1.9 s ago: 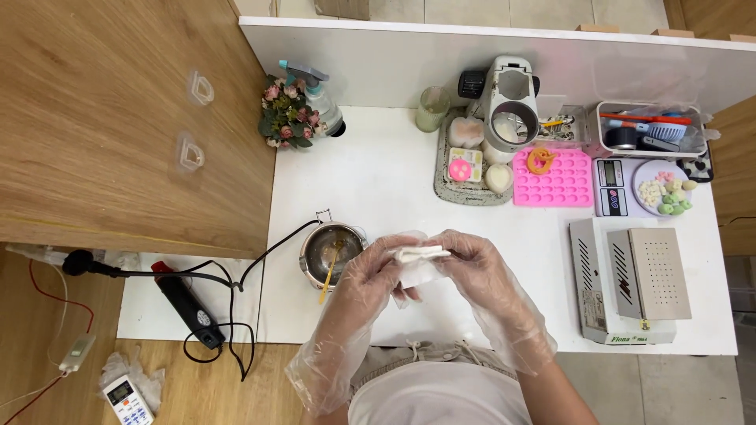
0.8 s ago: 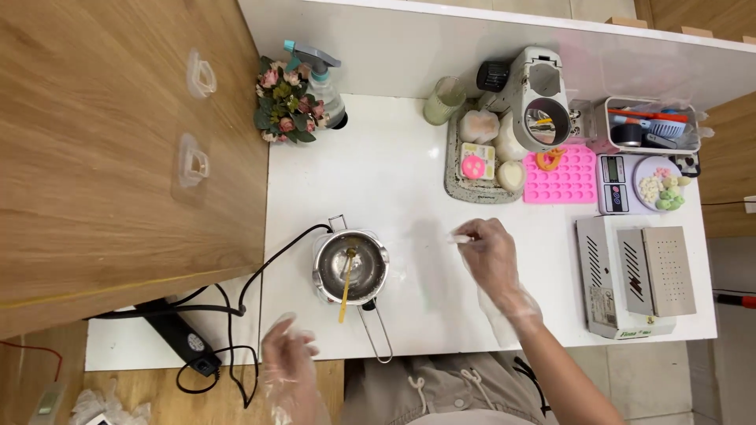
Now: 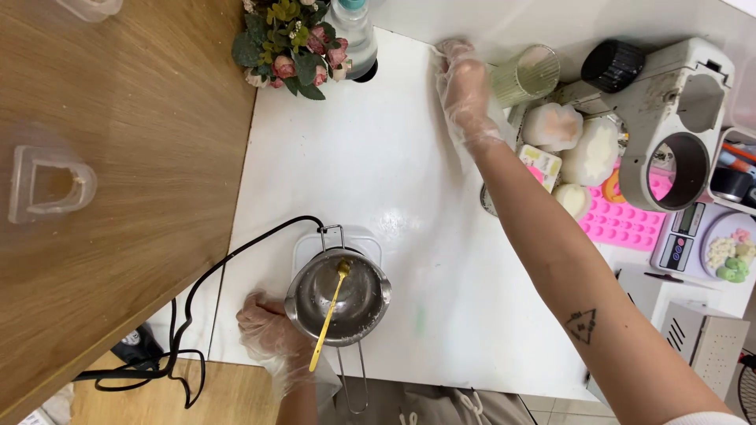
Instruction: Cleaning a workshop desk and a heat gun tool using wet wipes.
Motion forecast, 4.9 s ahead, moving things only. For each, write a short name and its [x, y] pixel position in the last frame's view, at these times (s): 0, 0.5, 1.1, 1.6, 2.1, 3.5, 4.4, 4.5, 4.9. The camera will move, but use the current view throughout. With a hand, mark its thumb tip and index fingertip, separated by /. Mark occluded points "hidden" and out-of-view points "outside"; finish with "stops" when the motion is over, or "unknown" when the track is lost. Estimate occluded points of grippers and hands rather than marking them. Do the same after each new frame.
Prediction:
white wet wipe: [442, 53] [398, 188] [371, 150] [375, 137] [377, 88] [340, 83] [335, 129] [328, 102] [316, 122]
right hand: [453, 62]/[448, 57] [407, 180]/[412, 192] [388, 147]/[374, 138] [378, 122]/[381, 131] [376, 97]/[388, 111] [336, 99]/[337, 93] [359, 130]/[337, 129] [339, 125]/[326, 107] [327, 139]/[313, 123]

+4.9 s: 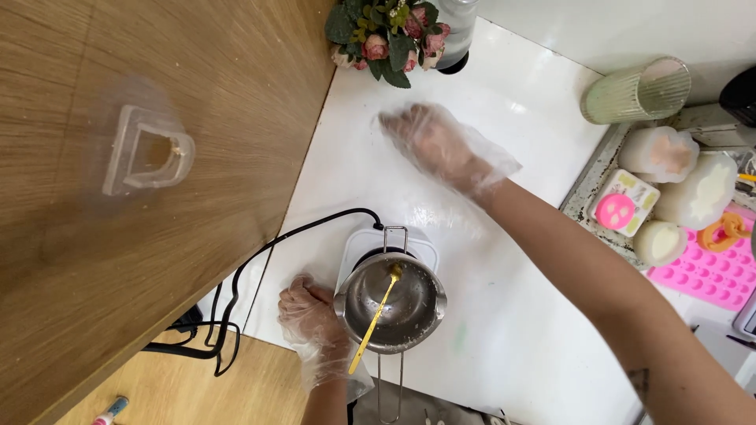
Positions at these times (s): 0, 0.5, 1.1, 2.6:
white wet wipe: [385, 120] [364, 129] [497, 192] [458, 138]
right hand: [393, 139]/[382, 121] [377, 143]/[366, 122] [502, 198]/[498, 165] [483, 144]/[472, 138]

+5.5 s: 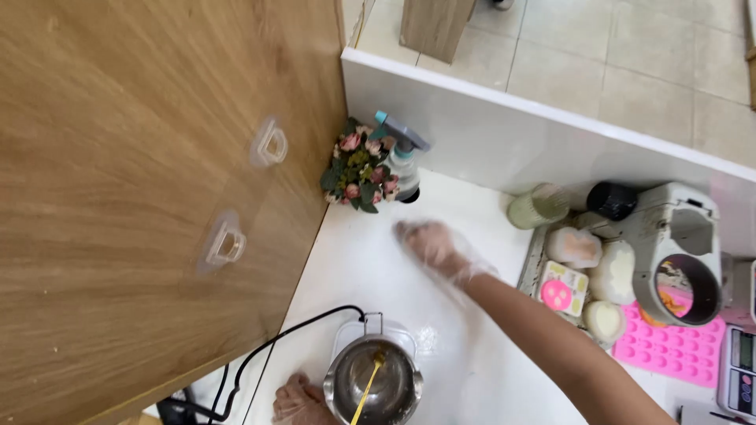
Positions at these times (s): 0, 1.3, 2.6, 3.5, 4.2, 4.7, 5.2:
white wet wipe: [403, 230] [418, 238] [405, 270] [405, 258] [400, 225] [363, 217] [332, 236]
right hand: [401, 229]/[404, 244] [414, 243]/[419, 236] [401, 264]/[417, 272] [403, 257]/[410, 259] [393, 234]/[404, 248] [370, 228]/[382, 233] [339, 231]/[345, 233]

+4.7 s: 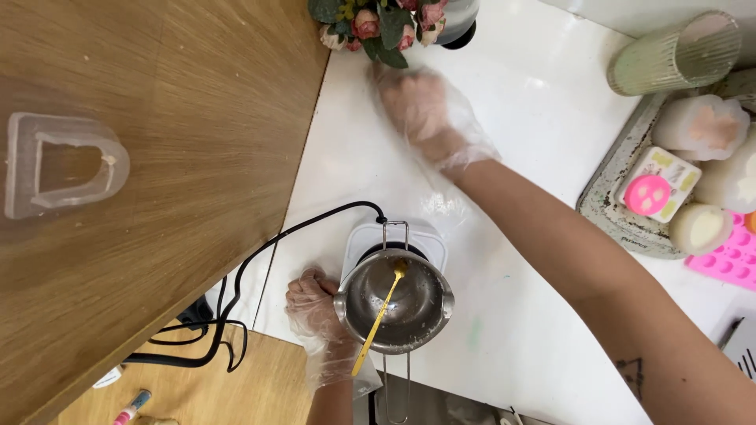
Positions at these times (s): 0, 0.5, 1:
white wet wipe: [379, 73] [336, 102] [327, 126]
right hand: [389, 89]/[406, 96] [344, 95]/[353, 98] [338, 109]/[340, 107]

